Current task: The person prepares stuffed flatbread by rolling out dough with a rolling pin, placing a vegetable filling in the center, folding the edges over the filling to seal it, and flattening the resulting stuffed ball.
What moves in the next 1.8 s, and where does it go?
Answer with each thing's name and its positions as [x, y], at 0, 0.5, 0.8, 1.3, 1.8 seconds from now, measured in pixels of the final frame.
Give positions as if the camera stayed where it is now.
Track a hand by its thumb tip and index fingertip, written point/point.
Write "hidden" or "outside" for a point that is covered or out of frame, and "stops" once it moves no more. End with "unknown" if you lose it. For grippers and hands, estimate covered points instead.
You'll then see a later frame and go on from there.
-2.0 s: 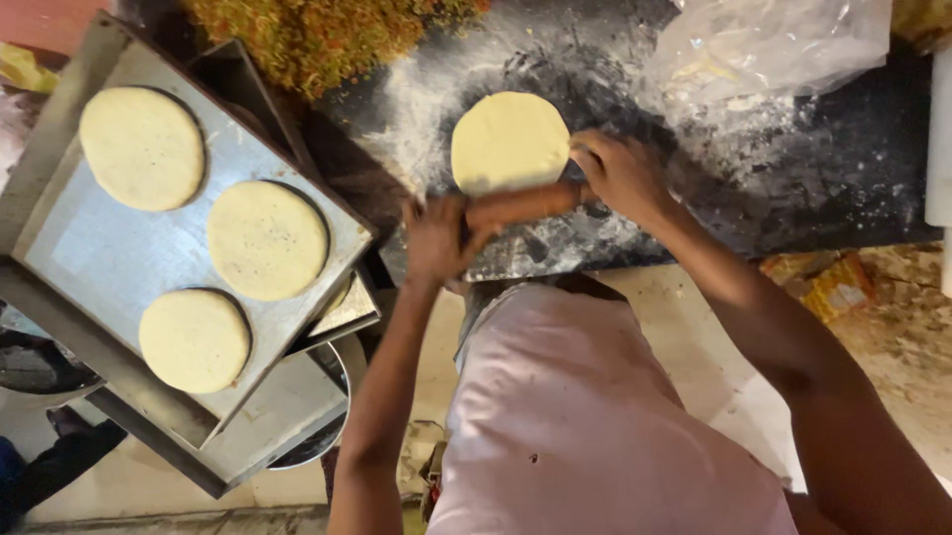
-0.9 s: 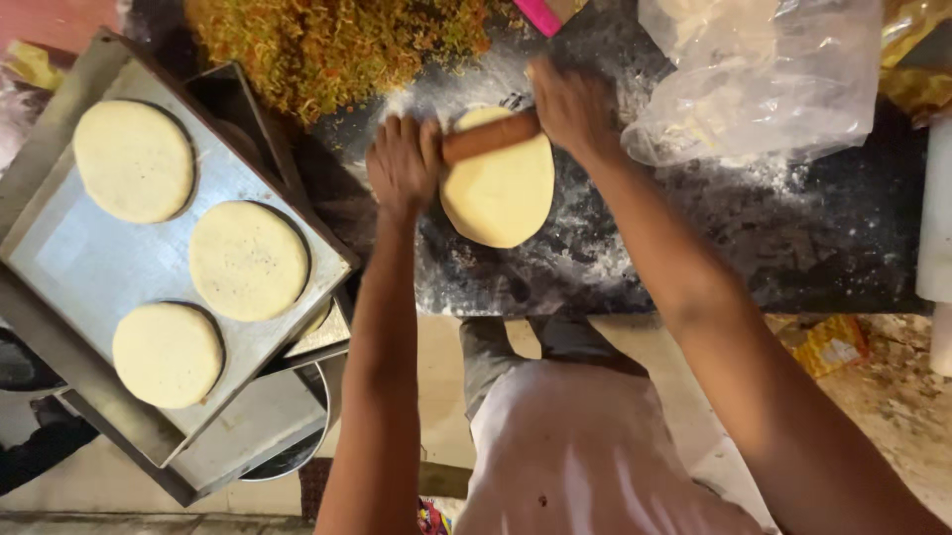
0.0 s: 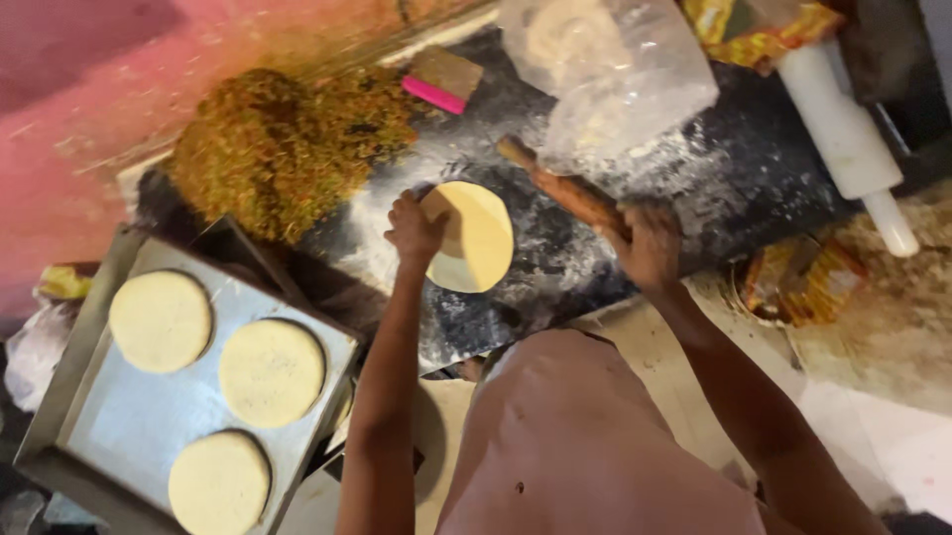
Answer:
round piece of flatbread dough: [466, 236] [465, 260] [386, 311] [314, 278] [360, 261]
left hand: [449, 217]/[409, 192] [443, 253]/[426, 248] [373, 296]/[352, 295] [292, 262]/[261, 258] [331, 252]/[323, 232]
right hand: [600, 227]/[627, 208] [595, 82]/[592, 81] [591, 92]/[586, 87] [608, 245]/[603, 223] [399, 258]/[407, 202]

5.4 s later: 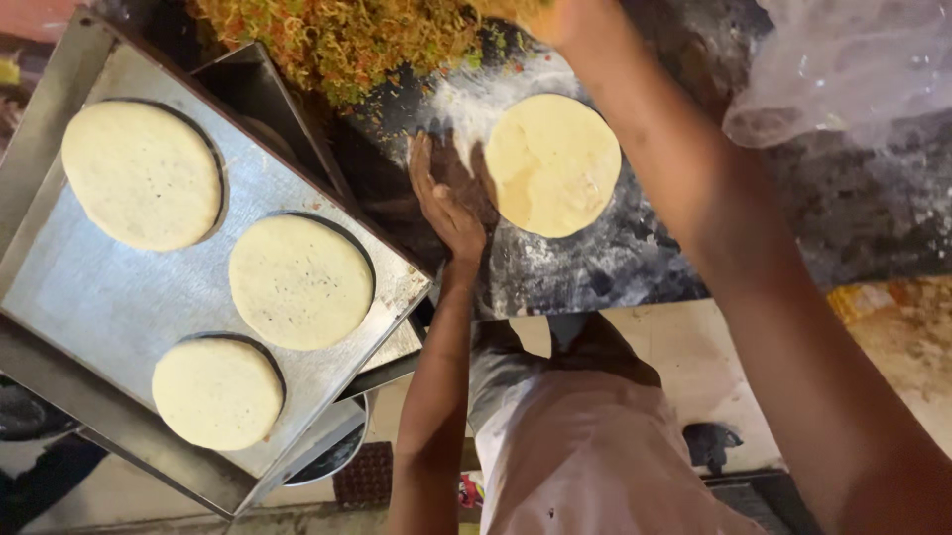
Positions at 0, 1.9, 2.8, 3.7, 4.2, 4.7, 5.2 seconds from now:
round piece of flatbread dough: [552, 165] [552, 165] [559, 152] [589, 176] [597, 165] stops
handful of shredded vegetable filling: [524, 12] [565, 173] [564, 160] [614, 148] [608, 136] [598, 137] [619, 139]
left hand: [445, 188]/[429, 135] outside [530, 122]/[530, 120] [607, 194]/[606, 186] [603, 181]/[602, 169] [597, 179]/[593, 167] [598, 164]/[598, 145]
right hand: [527, 44]/[524, 12] [477, 23]/outside [612, 188]/[616, 178] [612, 195]/[612, 160] [611, 146]/[592, 118] [578, 122]/[553, 122] [632, 111]/[604, 112]

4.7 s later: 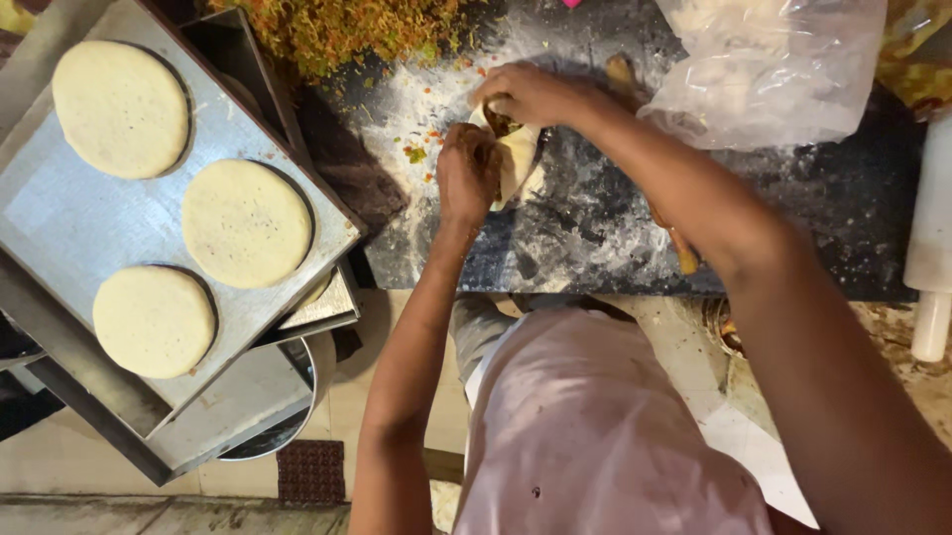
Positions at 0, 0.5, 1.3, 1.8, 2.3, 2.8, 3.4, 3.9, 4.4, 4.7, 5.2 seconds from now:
round piece of flatbread dough: [506, 152] [509, 154] [506, 163] [498, 174] [493, 168] [495, 174] [518, 212] [524, 197] [525, 193] [517, 202] [525, 207]
handful of shredded vegetable filling: [500, 120] [515, 122] [483, 186] [482, 188] [487, 178] [486, 184] [520, 203] [532, 191] [532, 185] [532, 191] [532, 199]
left hand: [493, 154]/[488, 141] [493, 140]/[492, 122] [499, 143]/[499, 130] [493, 135]/[492, 131] [499, 115]/[497, 121] [480, 132]/[495, 115] [505, 219]/[487, 184] [507, 212]/[500, 169] [503, 209]/[502, 165] [502, 207]/[504, 163] [502, 209]/[512, 170]
right hand: [488, 109]/[467, 108] [530, 101]/[505, 100] [549, 142]/[542, 123] [521, 148]/[510, 128] [508, 133]/[500, 124] [497, 137]/[496, 127] [495, 188]/[481, 180] [558, 211]/[546, 171] [540, 161]/[532, 140] [532, 217]/[509, 191] [541, 188]/[536, 172]

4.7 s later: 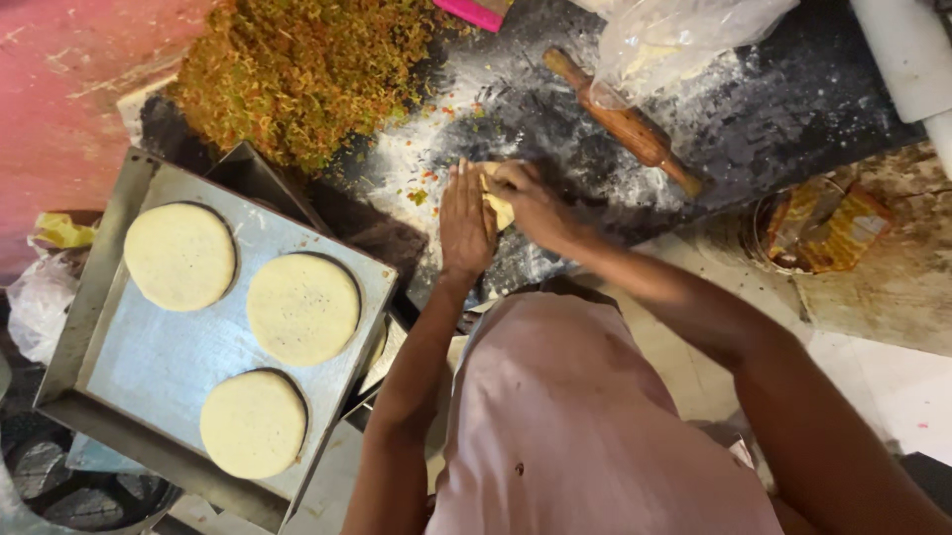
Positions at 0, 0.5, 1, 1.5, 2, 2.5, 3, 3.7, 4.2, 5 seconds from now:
round piece of flatbread dough: [497, 196] [507, 200] [505, 204] [499, 203] [501, 206] [492, 204] [500, 201] [455, 213] [375, 201] [435, 292]
handful of shredded vegetable filling: [507, 183] [510, 191] [518, 202] hidden hidden hidden hidden hidden hidden hidden
left hand: [486, 205]/[472, 168] [487, 208]/[482, 173] [490, 209]/[493, 183] [487, 209]/[491, 182] [487, 207]/[479, 172] [472, 219]/[436, 187] [466, 231]/[432, 184] [419, 218]/[435, 201] [348, 236]/[359, 200] [408, 315]/[417, 285]
right hand: [516, 204]/[486, 190] [514, 179]/[504, 169] [538, 200]/[528, 184] [501, 211]/[499, 190] [495, 206]/[493, 198] [486, 210]/[485, 196] [493, 206]/[490, 205] [478, 185]/[466, 179] [461, 199]/[435, 164] [420, 153]/[444, 109]

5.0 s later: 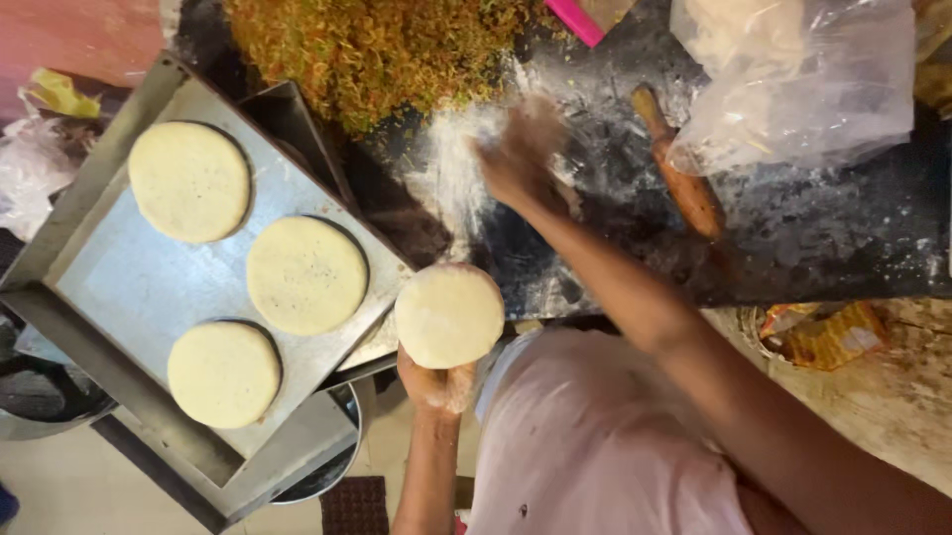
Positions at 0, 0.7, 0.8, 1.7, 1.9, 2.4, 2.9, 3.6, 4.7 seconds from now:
round piece of flatbread dough: [448, 315] [442, 186] [442, 186] [489, 190] [491, 190] [515, 192] [518, 165] [510, 164] [501, 165]
left hand: [412, 323]/[429, 291] [376, 225]/[393, 188] [385, 240]/[394, 210] [390, 177]/[431, 144] [406, 197]/[438, 160] [408, 210]/[441, 174] [430, 213]/[453, 177] [413, 187]/[447, 158] [409, 202]/[444, 173]
right hand: [473, 138]/[514, 96] [459, 163]/[469, 111] [428, 132]/[427, 67] [492, 136]/[514, 84] [452, 134]/[476, 70] [531, 156]/[557, 106] [455, 133]/[480, 70] [459, 98]/[498, 33] [458, 82]/[484, 25]

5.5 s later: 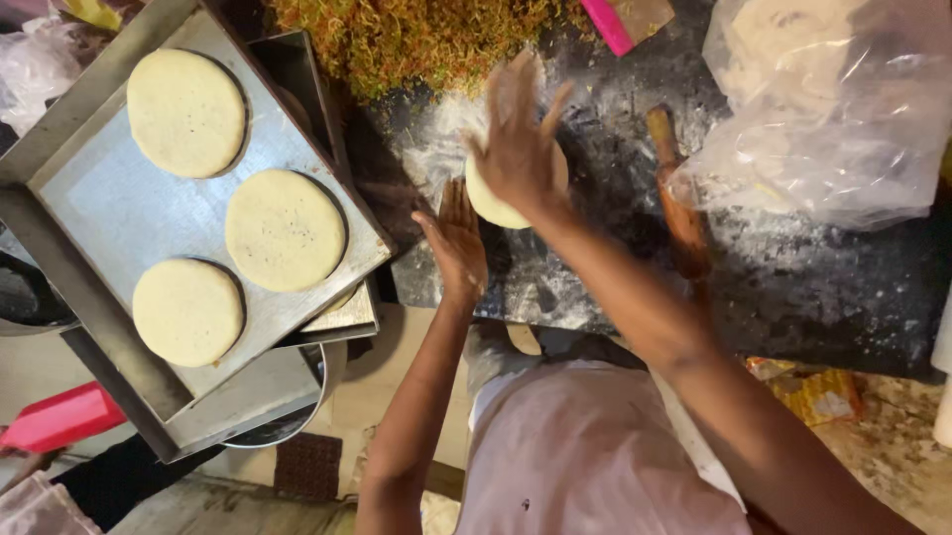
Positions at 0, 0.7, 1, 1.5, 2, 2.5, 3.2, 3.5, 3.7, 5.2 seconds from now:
left hand: [415, 219]/[452, 185] [427, 224]/[452, 195] [419, 202]/[446, 176] [417, 177]/[465, 154] [451, 228]/[468, 202] [507, 256]/[485, 214] [521, 264]/[502, 220] [532, 270]/[511, 228] [530, 269]/[511, 229] [433, 257]/[465, 230]
right hand: [470, 124]/[514, 64] [474, 129]/[497, 74] [460, 92]/[481, 34] [485, 129]/[505, 76] [504, 95]/[534, 40] [481, 151]/[507, 108] [493, 140]/[513, 85] [428, 126]/[432, 74] [467, 107]/[483, 50] [449, 136]/[463, 87]

